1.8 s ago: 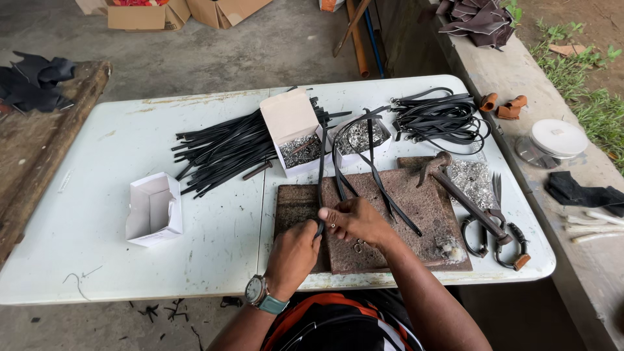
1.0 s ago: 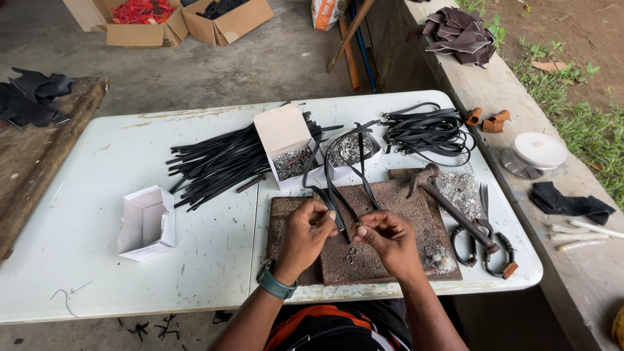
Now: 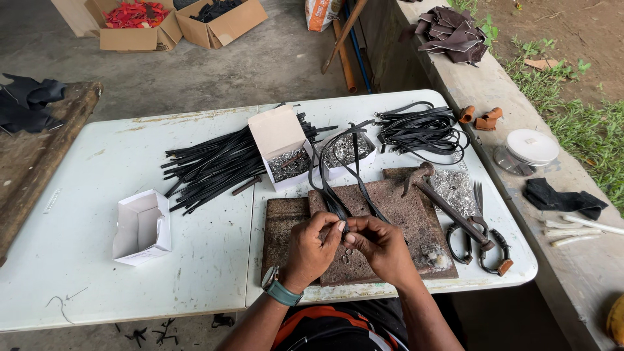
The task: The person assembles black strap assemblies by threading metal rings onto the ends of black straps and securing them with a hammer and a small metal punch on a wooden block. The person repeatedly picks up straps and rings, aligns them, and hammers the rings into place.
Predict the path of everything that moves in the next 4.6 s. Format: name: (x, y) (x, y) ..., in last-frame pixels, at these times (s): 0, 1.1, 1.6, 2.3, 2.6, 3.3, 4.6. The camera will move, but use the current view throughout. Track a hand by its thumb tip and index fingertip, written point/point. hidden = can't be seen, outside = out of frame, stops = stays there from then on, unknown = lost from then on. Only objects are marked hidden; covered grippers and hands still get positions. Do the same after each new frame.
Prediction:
black strap: (315, 179) (415, 194) (366, 196) (407, 201) (401, 200) (397, 205) (399, 190)
small metal buckle ring: (345, 258) (345, 258) (345, 258) (348, 259) hidden hidden (363, 213)
left hand: (343, 224)/(339, 223) (327, 201)/(329, 201) (356, 226)/(358, 229) (348, 255)/(343, 256) (344, 251)/(341, 256) (341, 248)/(339, 253) (353, 216)/(352, 211)
right hand: (349, 237)/(345, 227) (519, 220)/(522, 213) (367, 217)/(367, 215) (388, 224)/(388, 221) (384, 225)/(383, 221) (381, 230)/(380, 226) (378, 213)/(377, 208)

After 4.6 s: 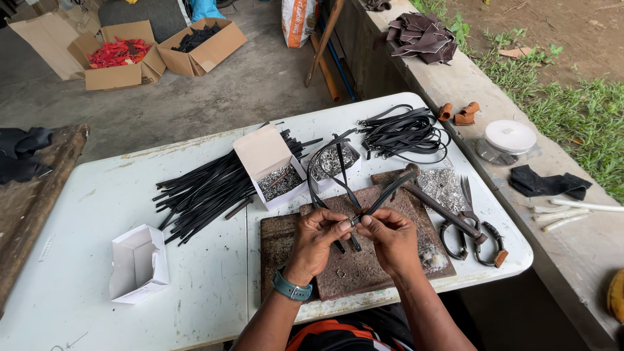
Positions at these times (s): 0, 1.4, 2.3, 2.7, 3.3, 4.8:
right hand: (369, 219)/(368, 214) (363, 224)/(359, 219) (363, 219)/(361, 213) (363, 221)/(362, 215) (354, 227)/(356, 225) (357, 222)/(360, 219)

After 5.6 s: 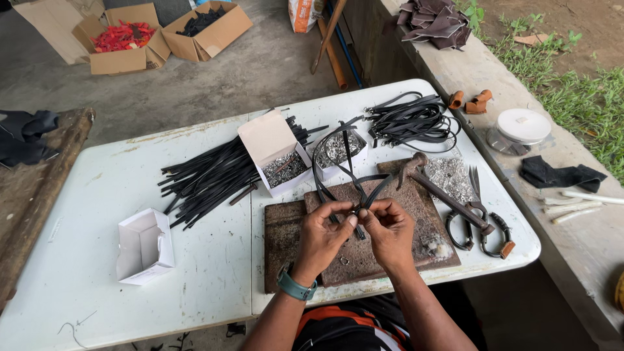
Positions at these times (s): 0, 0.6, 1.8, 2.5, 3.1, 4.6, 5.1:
black strap: (374, 191) (368, 206) (373, 198) (388, 197) (383, 232) (320, 238) (324, 240)
small metal buckle ring: (355, 212) (352, 220) (355, 231) (349, 237) hidden hidden hidden
left hand: (353, 222)/(351, 210) (346, 220)/(344, 219) (350, 238)/(344, 233) (348, 245)/(349, 237) (339, 236)/(334, 241) (283, 258)/(284, 253) (284, 266)/(286, 250)
right hand: (362, 211)/(365, 209) (358, 230)/(363, 224) (358, 236)/(364, 227) (353, 239)/(370, 225) (407, 222)/(409, 201) (291, 166)/(293, 166) (290, 156)/(293, 159)

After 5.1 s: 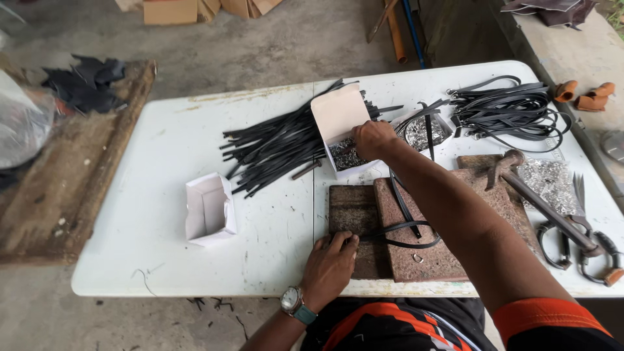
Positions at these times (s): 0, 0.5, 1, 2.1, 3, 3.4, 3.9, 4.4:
black strap: (400, 234) (406, 229) (412, 229) (397, 236) (397, 234) (387, 244) (361, 243) (375, 243)
left hand: (354, 255)/(355, 238) (358, 252)/(357, 233) (356, 252)/(355, 235) (355, 255)/(355, 236) (350, 256)/(353, 239) (353, 252)/(355, 235) (350, 240)/(347, 234) (350, 243)/(345, 235)
right hand: (362, 135)/(363, 139) (365, 142)/(364, 138) (361, 119)/(358, 124) (381, 137)/(382, 144) (365, 203)/(360, 200) (364, 230)/(354, 209) (360, 233)/(357, 218) (355, 237)/(350, 221)

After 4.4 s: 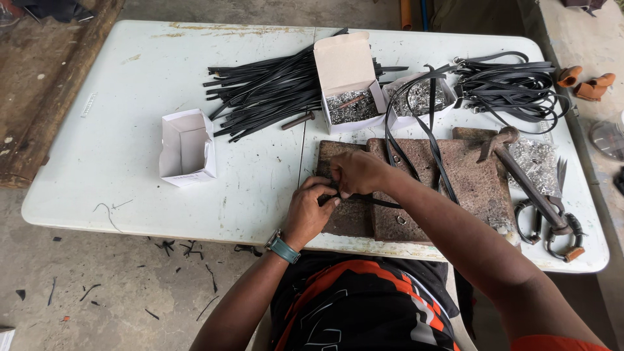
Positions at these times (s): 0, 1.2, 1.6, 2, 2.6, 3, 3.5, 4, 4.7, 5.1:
black strap: (371, 200) (393, 199) (393, 199) (393, 199) (393, 199) (393, 199) (400, 193) (442, 202) (454, 201) (448, 188)
claw hammer: (525, 181) (525, 181) (518, 172) (559, 156) (398, 169) (546, 195) (538, 197) (555, 213) stops
small metal punch: (297, 121) (328, 174) (334, 179) (337, 185) (331, 180) (316, 149) (302, 119) stops
small metal buckle ring: hidden (335, 197) (335, 197) (335, 197) (335, 197) (335, 197) (333, 192) (388, 186) hidden hidden
left hand: (338, 201)/(334, 193) (338, 186)/(337, 177) (341, 192)/(342, 183) (340, 196)/(341, 186) (340, 195)/(341, 183) (314, 113)/(310, 116) (336, 200)/(334, 184) (383, 188)/(391, 176) (404, 198)/(409, 185) (410, 190)/(415, 173)
right hand: (344, 196)/(341, 180) (371, 196)/(378, 166) (509, 182)/(530, 170) (535, 174)/(555, 176) (411, 184)/(422, 180) (541, 211)/(557, 197) (531, 196)/(548, 183) (398, 196)/(401, 170) (412, 201)/(402, 199) (464, 197)/(446, 191)

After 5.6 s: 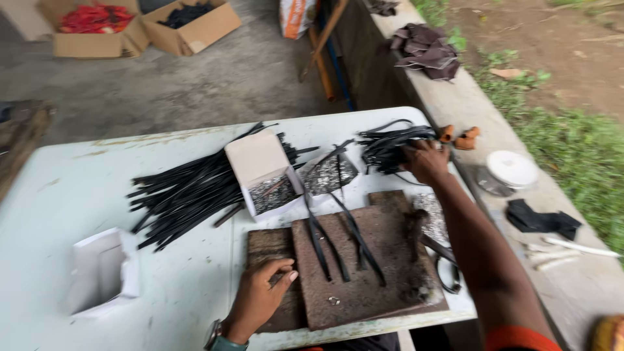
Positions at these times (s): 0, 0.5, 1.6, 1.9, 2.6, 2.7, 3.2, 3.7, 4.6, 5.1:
black strap: (310, 216) (310, 216) (309, 218) (309, 221) (307, 214) (307, 213) (303, 209) (301, 207) (301, 209) (370, 231)
small metal ring: hidden hidden hidden hidden (395, 242) (369, 264) (349, 261) (347, 265) hidden hidden
left hand: (293, 276)/(289, 262) (295, 284)/(292, 271) (322, 266)/(313, 273) (317, 271)/(314, 274) (322, 256)/(317, 256) (329, 251)/(322, 253) (337, 245)/(329, 244) (343, 248)/(335, 247) (338, 262)/(355, 254) (304, 207)/(311, 196)
right hand: (400, 166)/(401, 143) (447, 206)/(444, 207) (437, 211)/(443, 217) (444, 210)/(441, 211) (400, 242)/(401, 240) (371, 264)/(376, 262) (353, 265)/(355, 263) (349, 270)/(353, 268) (350, 276)/(347, 273) (442, 298)/(437, 292)

